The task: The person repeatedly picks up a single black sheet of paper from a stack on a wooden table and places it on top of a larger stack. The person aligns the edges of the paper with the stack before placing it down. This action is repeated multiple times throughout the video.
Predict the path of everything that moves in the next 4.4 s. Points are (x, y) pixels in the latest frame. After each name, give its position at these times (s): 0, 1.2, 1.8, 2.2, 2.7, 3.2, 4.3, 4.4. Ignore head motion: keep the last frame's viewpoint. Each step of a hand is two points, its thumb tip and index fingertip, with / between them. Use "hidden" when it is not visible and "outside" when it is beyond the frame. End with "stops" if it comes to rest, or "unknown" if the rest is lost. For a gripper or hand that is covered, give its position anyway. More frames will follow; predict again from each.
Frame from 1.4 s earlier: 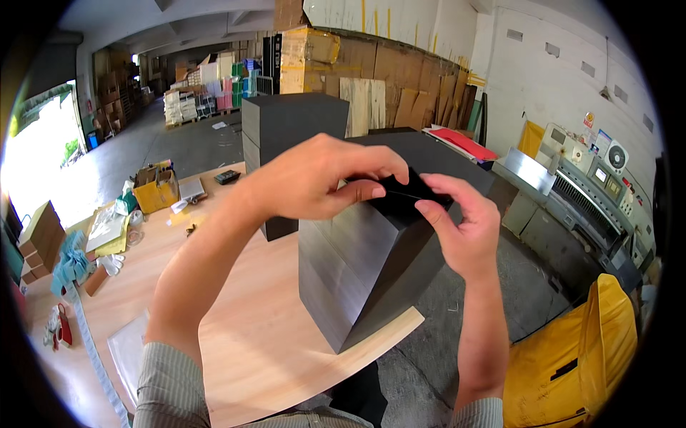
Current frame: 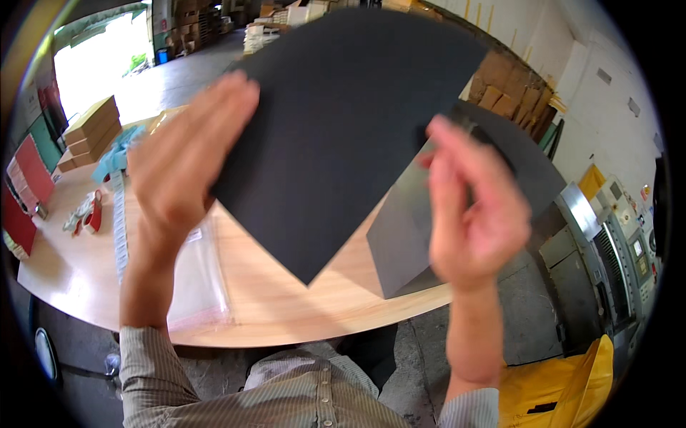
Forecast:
black paper sheets: (338, 128) (304, 276) (322, 274) stops
black paper sheets: hidden hidden (516, 148) (516, 148) (535, 154) stops
left hand: (229, 123)/(249, 88) (308, 337)/(311, 316) (383, 276)/(405, 247) (502, 181)/(523, 166) (502, 176)/(513, 164) stops
right hand: (430, 175)/(436, 135) (341, 313)/(342, 301) (493, 261)/(507, 243) (526, 205)/(544, 181) (525, 200)/(542, 178) (518, 201)/(533, 180) (509, 203)/(517, 188) (509, 203)/(517, 188)

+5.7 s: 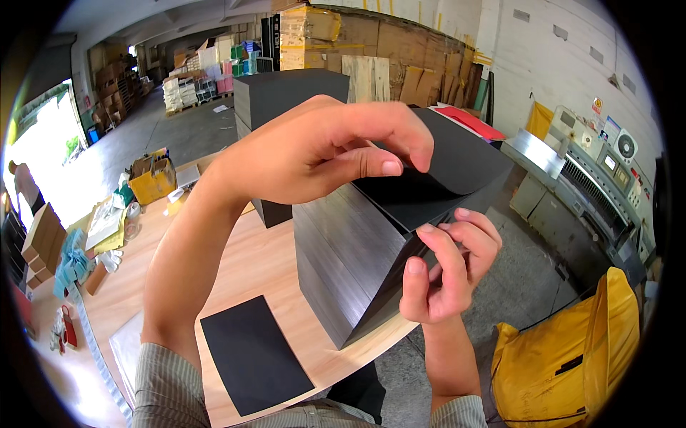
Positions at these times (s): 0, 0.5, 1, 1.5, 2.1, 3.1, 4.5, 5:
black paper sheets: (448, 153) (448, 151) (453, 148) (450, 149) (464, 148) (464, 145) (330, 88) (168, 350)
left hand: (393, 166)/(417, 153) (380, 213)/(405, 183) (387, 172)/(402, 164) (379, 216)/(400, 192) (390, 163)/(411, 162) (380, 191)/(401, 178) (270, 92)/(313, 51) (183, 367)/(182, 352)
right hand: (410, 258)/(420, 230) (412, 254)/(416, 231) (413, 254)/(416, 231) (414, 254)/(416, 231) (415, 252)/(415, 230) (420, 258)/(420, 237) (538, 183)/(476, 157) (226, 336)/(218, 297)

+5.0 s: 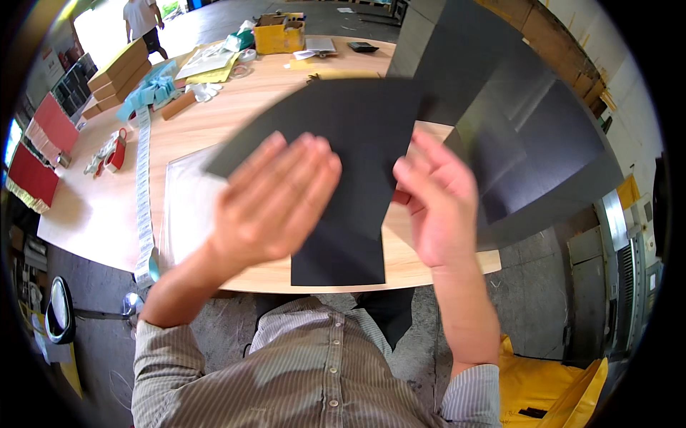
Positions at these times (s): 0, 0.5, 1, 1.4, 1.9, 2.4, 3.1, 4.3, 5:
black paper sheets: (338, 144) (342, 221) (340, 226) (338, 227) (331, 226) (336, 221) (339, 226) stops
black paper sheets: hidden hidden hidden hidden (574, 108) (574, 108) (582, 129) stops
left hand: (315, 186)/(333, 163) (316, 283)/(329, 267) (320, 292)/(309, 261) (319, 293)/(308, 267) (313, 293)/(304, 269) (317, 284)/(321, 253) (569, 133)/(584, 124) (565, 125)/(580, 116) (568, 119)/(582, 117)
right hand: (406, 164)/(398, 127) (378, 248)/(378, 224) (381, 253)/(384, 227) (382, 257)/(383, 231) (366, 262)/(377, 240) (380, 262)/(392, 237) (591, 175)/(608, 157) (584, 166)/(595, 150) (583, 166)/(596, 149)

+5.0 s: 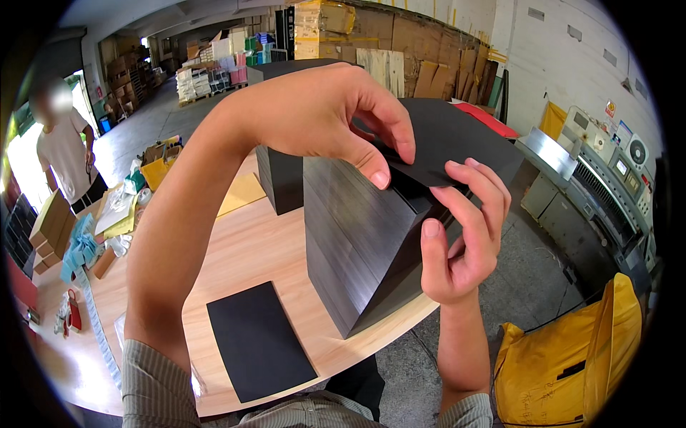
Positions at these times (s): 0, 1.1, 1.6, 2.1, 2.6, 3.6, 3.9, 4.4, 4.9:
black paper sheets: (442, 141) (442, 144) (443, 143) (442, 141) (441, 134) (173, 236) (237, 336) (258, 336) (259, 338)
left hand: (374, 185)/(402, 159) (375, 192)/(401, 165) (371, 187)/(400, 160) (377, 184)/(401, 161) (383, 175)/(397, 157) (115, 312)/(111, 291) (253, 390)/(256, 375) (270, 392)/(268, 375) (277, 395)/(264, 375)
right hand: (426, 220)/(434, 190) (428, 221)/(437, 195) (426, 221)/(436, 196) (435, 228)/(446, 202) (433, 216)/(443, 186) (409, 302)/(246, 234) (264, 334)/(253, 313) (292, 339)/(280, 322) (295, 340)/(284, 323)

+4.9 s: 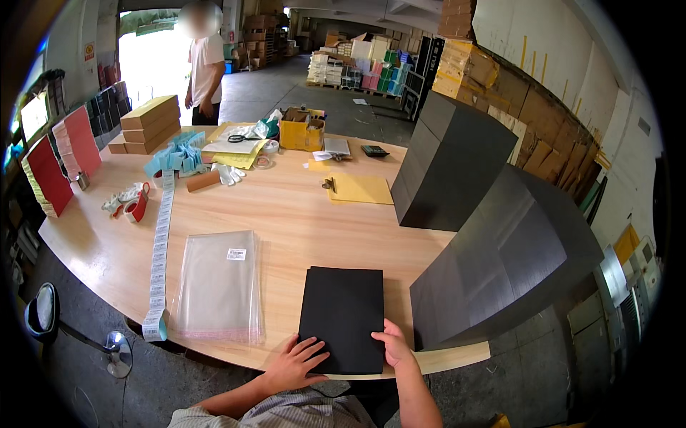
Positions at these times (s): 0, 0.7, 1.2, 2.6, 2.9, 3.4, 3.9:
black paper sheets: hidden (548, 212) (548, 212) (564, 222) (565, 222) (563, 223) (556, 230)
left hand: (327, 375)/(328, 353) (319, 378)/(320, 360) (318, 378)/(320, 362) (555, 243)/(564, 237) stops
right hand: (371, 335)/(367, 317) (362, 339)/(380, 315) (355, 344)/(373, 320) (559, 281)/(573, 265) (558, 280)/(571, 264) (555, 280)/(566, 261) (552, 281)/(562, 262)

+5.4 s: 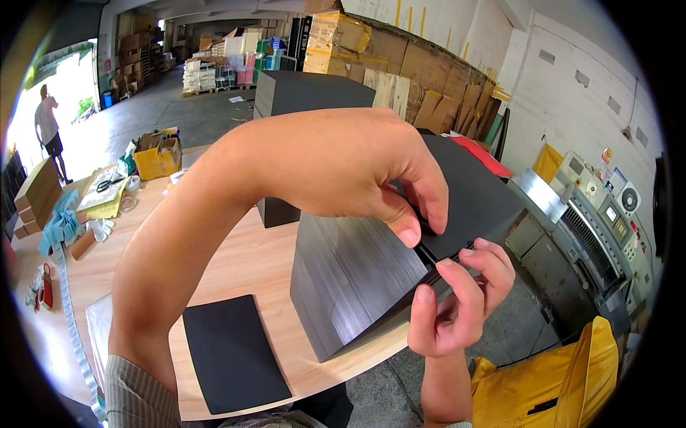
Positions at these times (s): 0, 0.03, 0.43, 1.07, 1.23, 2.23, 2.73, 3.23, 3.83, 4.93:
black paper sheets: (466, 193) (466, 193) (465, 194) (468, 193) (468, 192) (463, 178) (474, 173) (114, 295) (246, 345) (233, 352)
left hand: (410, 239)/(429, 224) (410, 239)/(428, 224) (401, 250)/(421, 224) (406, 246)/(427, 221) (407, 244)/(427, 221) (399, 207)/(427, 189) (422, 171)/(458, 154) (159, 383)/(163, 376) (257, 413)/(240, 387) (242, 412)/(227, 393)
right hand: (423, 289)/(439, 264) (422, 288)/(439, 264) (420, 287)/(433, 263) (417, 288)/(436, 259) (417, 288)/(437, 259) (414, 277)/(451, 230) (536, 149)/(510, 174) (242, 206)/(236, 153) (278, 331)/(273, 313) (261, 348)/(269, 329)

